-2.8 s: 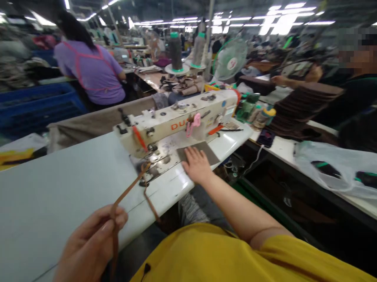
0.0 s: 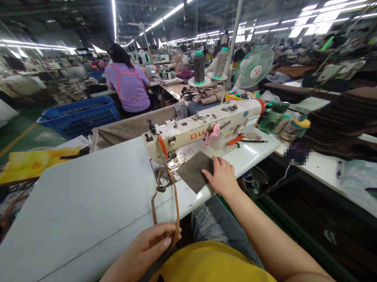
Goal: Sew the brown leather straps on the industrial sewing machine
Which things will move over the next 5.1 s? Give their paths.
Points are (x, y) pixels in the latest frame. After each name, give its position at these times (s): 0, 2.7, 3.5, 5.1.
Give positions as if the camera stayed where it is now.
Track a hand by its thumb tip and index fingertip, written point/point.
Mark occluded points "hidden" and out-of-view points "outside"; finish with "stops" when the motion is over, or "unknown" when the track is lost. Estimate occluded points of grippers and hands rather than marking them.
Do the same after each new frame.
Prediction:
brown leather strap: (177, 215) hidden (186, 218) (172, 214)
gray square leather piece: (196, 171) (205, 148) stops
right hand: (204, 170)/(212, 157) (195, 179)/(187, 166) (174, 189)/(169, 185) (174, 188)/(169, 185)

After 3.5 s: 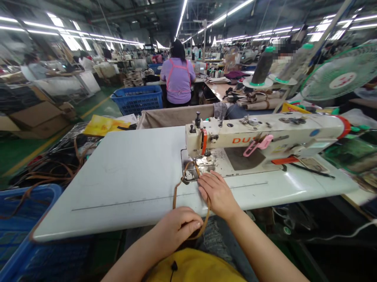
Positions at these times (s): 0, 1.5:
brown leather strap: (206, 221) (191, 210)
left hand: (199, 220)/(202, 229) (178, 181)/(181, 175)

